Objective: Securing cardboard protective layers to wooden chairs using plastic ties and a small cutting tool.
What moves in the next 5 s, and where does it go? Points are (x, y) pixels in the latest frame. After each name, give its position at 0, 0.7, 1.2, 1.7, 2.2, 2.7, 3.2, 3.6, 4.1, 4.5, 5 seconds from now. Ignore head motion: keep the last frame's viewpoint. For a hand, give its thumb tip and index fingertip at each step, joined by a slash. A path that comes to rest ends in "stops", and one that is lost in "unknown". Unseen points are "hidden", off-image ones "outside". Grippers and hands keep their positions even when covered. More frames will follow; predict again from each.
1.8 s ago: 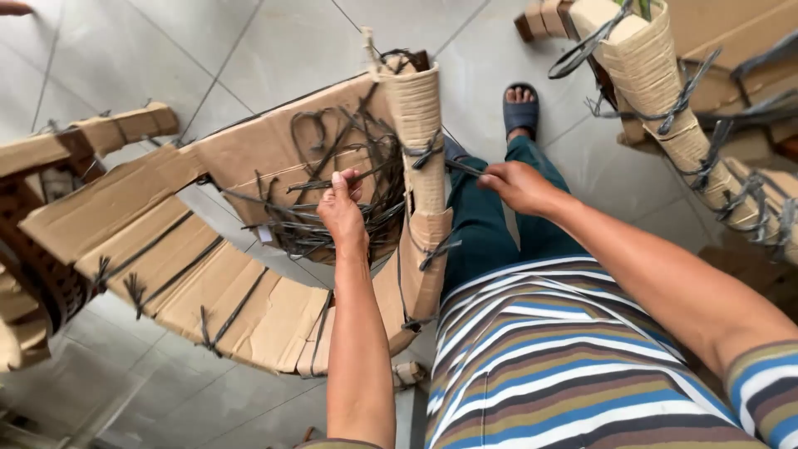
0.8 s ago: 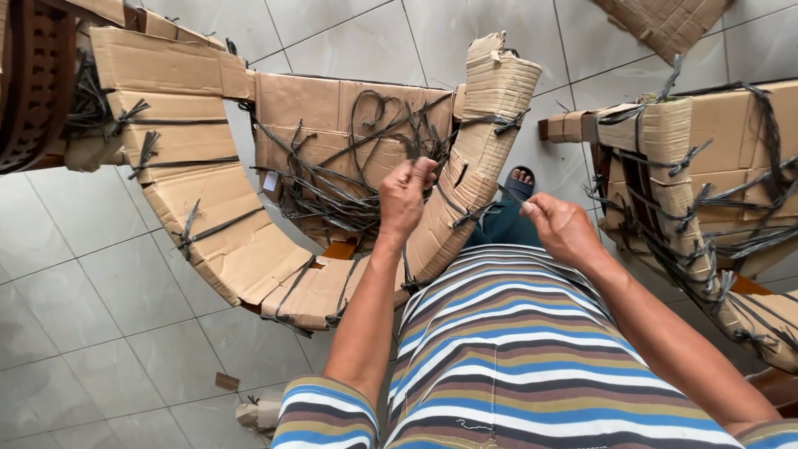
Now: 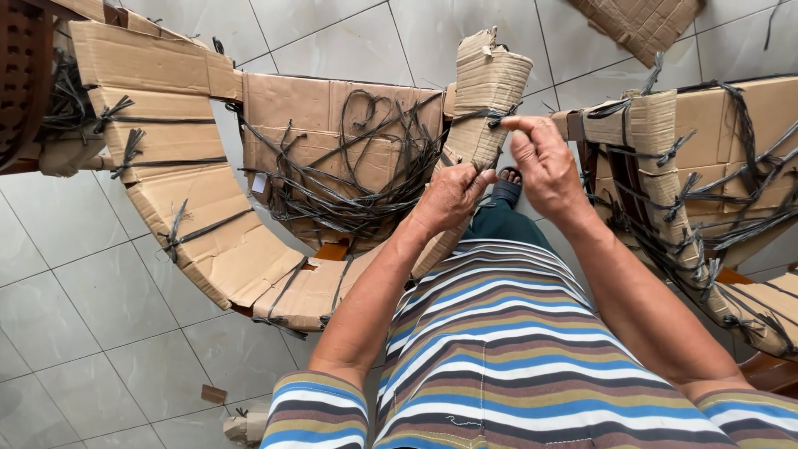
dark grey plastic tie: (471, 175) (499, 164) (517, 186) (506, 183) (508, 173) (516, 193) (508, 182) (496, 179) (469, 166) (469, 167) (468, 186)
left hand: (490, 173)/(477, 191) (485, 162)/(486, 166) (501, 188)/(498, 188) (483, 183)/(482, 189) (488, 171)/(477, 181) (501, 196)/(492, 201) (488, 185)/(483, 185) (489, 181)/(477, 191) (480, 161)/(479, 185) (472, 158)/(473, 177) (472, 153)/(469, 150)
right hand: (517, 132)/(504, 125) (541, 147)/(538, 158) (559, 160)/(555, 170) (561, 169)/(558, 182) (569, 161)/(567, 174) (566, 166)/(564, 179) (561, 172)/(560, 184) (504, 188)/(499, 155) (484, 178)/(487, 165) (482, 177)/(482, 174) (473, 188)/(472, 190)

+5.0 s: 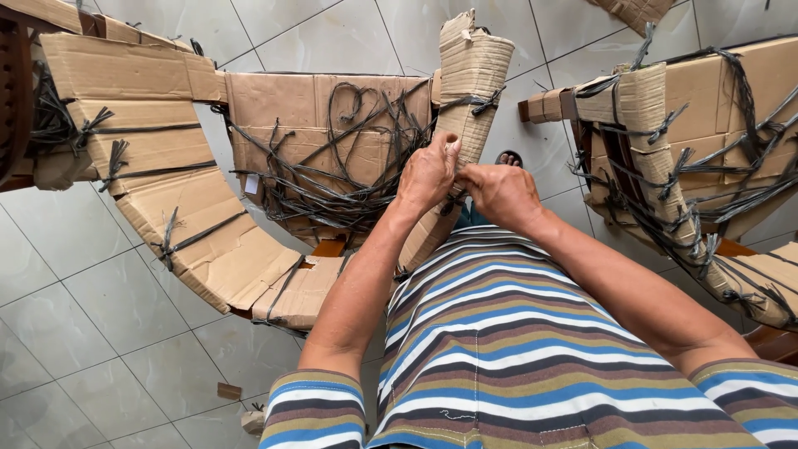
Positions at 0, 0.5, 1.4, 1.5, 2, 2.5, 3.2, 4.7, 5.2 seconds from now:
dark grey plastic tie: (458, 178) (459, 177) (458, 173) (458, 174) (459, 178) (461, 170) (465, 164) (468, 148) (468, 145)
left hand: (459, 144)/(457, 141) (467, 189)/(457, 177) (456, 183)/(459, 152) (449, 183)/(455, 152) (429, 187)/(432, 188) (438, 182)/(437, 184) (437, 181)/(434, 186) (473, 152)/(473, 156) (464, 149)/(459, 140)
right hand: (463, 180)/(463, 182) (464, 174)/(457, 180) (463, 172)/(460, 176) (465, 171)/(462, 174) (492, 169)/(491, 174) (503, 156)/(501, 165) (510, 159)/(507, 168) (484, 152)/(475, 152) (474, 152)/(477, 154)

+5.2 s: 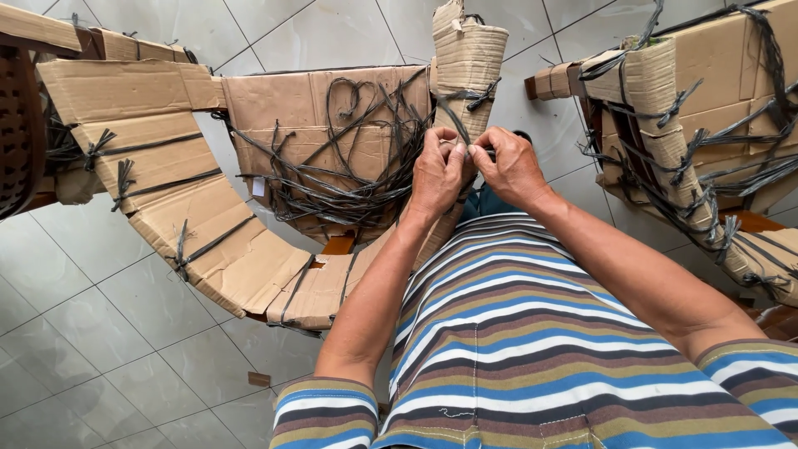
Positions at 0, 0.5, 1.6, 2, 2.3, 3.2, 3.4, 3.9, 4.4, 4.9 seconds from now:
left hand: (460, 146)/(455, 137) (469, 163)/(457, 139) (470, 161)/(467, 148) (470, 157)/(463, 157) (472, 159)/(461, 146) (468, 158)/(458, 165) (465, 159)/(456, 166) (465, 164)/(458, 160) (464, 159)/(462, 150) (463, 161)/(462, 145)

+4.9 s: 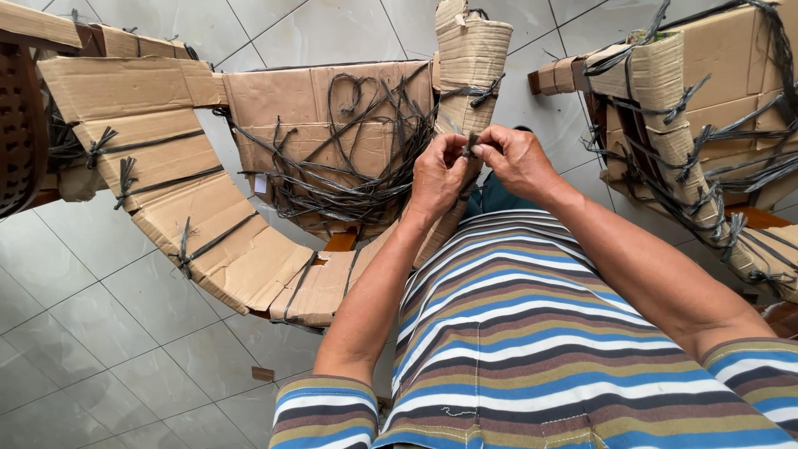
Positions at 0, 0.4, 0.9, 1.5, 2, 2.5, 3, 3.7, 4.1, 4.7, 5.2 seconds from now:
cardboard-wrapped wooden chair with curved back: (309, 158) (309, 158) (309, 158) (309, 158) (309, 158) (304, 180) (320, 210) (324, 221) (310, 241) (314, 200) (308, 181)
left hand: (466, 157)/(465, 140) (469, 154)/(466, 144) (463, 152)/(464, 142) (449, 162)/(454, 150) (423, 188)/(415, 176) (418, 253)/(412, 241) (413, 265)/(400, 260) (409, 261)/(395, 260) (335, 290)/(332, 282) (237, 277)/(230, 285) (243, 278)/(219, 292)
right hand: (477, 144)/(471, 144) (467, 149)/(470, 136) (477, 140)/(479, 146) (493, 135)/(497, 146) (566, 151)/(565, 162) (593, 244)/(590, 248) (553, 216)/(551, 218) (566, 300)/(564, 297) (516, 291)/(513, 289) (373, 241)/(371, 239) (337, 202)/(337, 193)

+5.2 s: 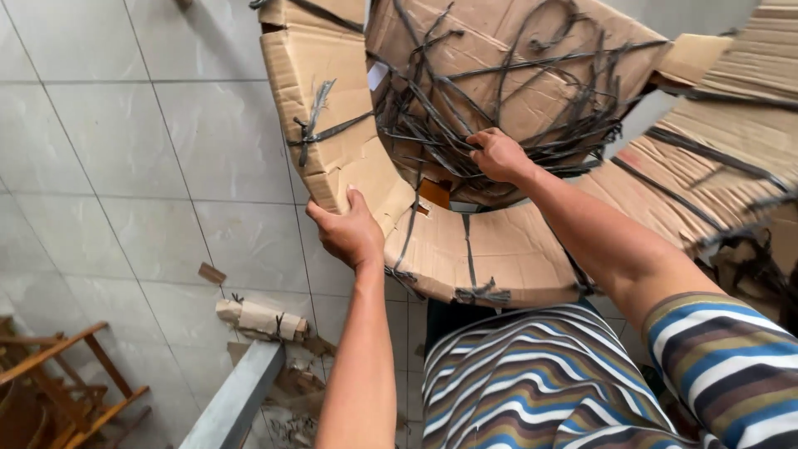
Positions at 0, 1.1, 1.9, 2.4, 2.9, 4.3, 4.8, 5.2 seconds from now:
cardboard-wrapped wooden chair with curved back: (505, 118) (503, 109) (467, 79) stops
dark grey plastic tie: (464, 130) (523, 104) (605, 280) (599, 314) (603, 308) (597, 325) (634, 286) (593, 270)
left hand: (351, 195)/(312, 198) (357, 188)/(317, 191) (565, 336)/(569, 317) (477, 256)/(461, 263) (416, 178)/(400, 206) (622, 310)/(612, 325) (571, 225)/(560, 231) (564, 200)/(553, 198)
right hand: (472, 152)/(470, 140) (634, 156)/(651, 103) (608, 299)/(576, 299) (773, 364)/(730, 356) outside/(754, 372) (597, 338)/(589, 306) (659, 324)/(649, 315) (619, 241)/(617, 234)

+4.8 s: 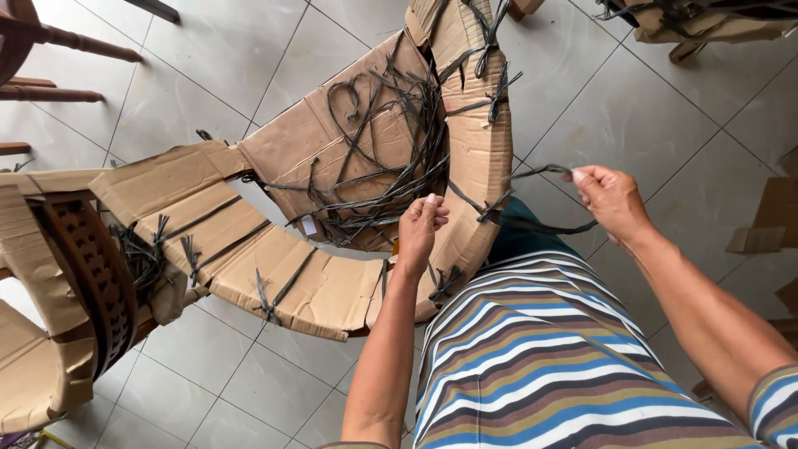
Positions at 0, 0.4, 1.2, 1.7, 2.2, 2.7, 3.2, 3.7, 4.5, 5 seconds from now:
dark grey plastic tie: (524, 175) (526, 181) (489, 122) (473, 134) (488, 148) (522, 147) (502, 157) (483, 154) (470, 148) (480, 151)
left hand: (433, 196)/(443, 201) (439, 176)/(442, 178) (471, 120)/(471, 129) (431, 150)/(437, 156) (376, 145)/(389, 147) (455, 141)/(461, 148) (503, 159)/(509, 152) (505, 145)/(515, 160) (486, 147)/(486, 171) (481, 132)/(482, 158)
right hand: (576, 173)/(568, 174) (526, 141)/(523, 138) (483, 149)/(474, 145) (464, 147)/(454, 147) (528, 152)/(522, 164) (541, 152)/(536, 167) (515, 158)/(520, 169) (521, 106)/(509, 106) (496, 162)/(486, 140) (487, 160)/(489, 147)

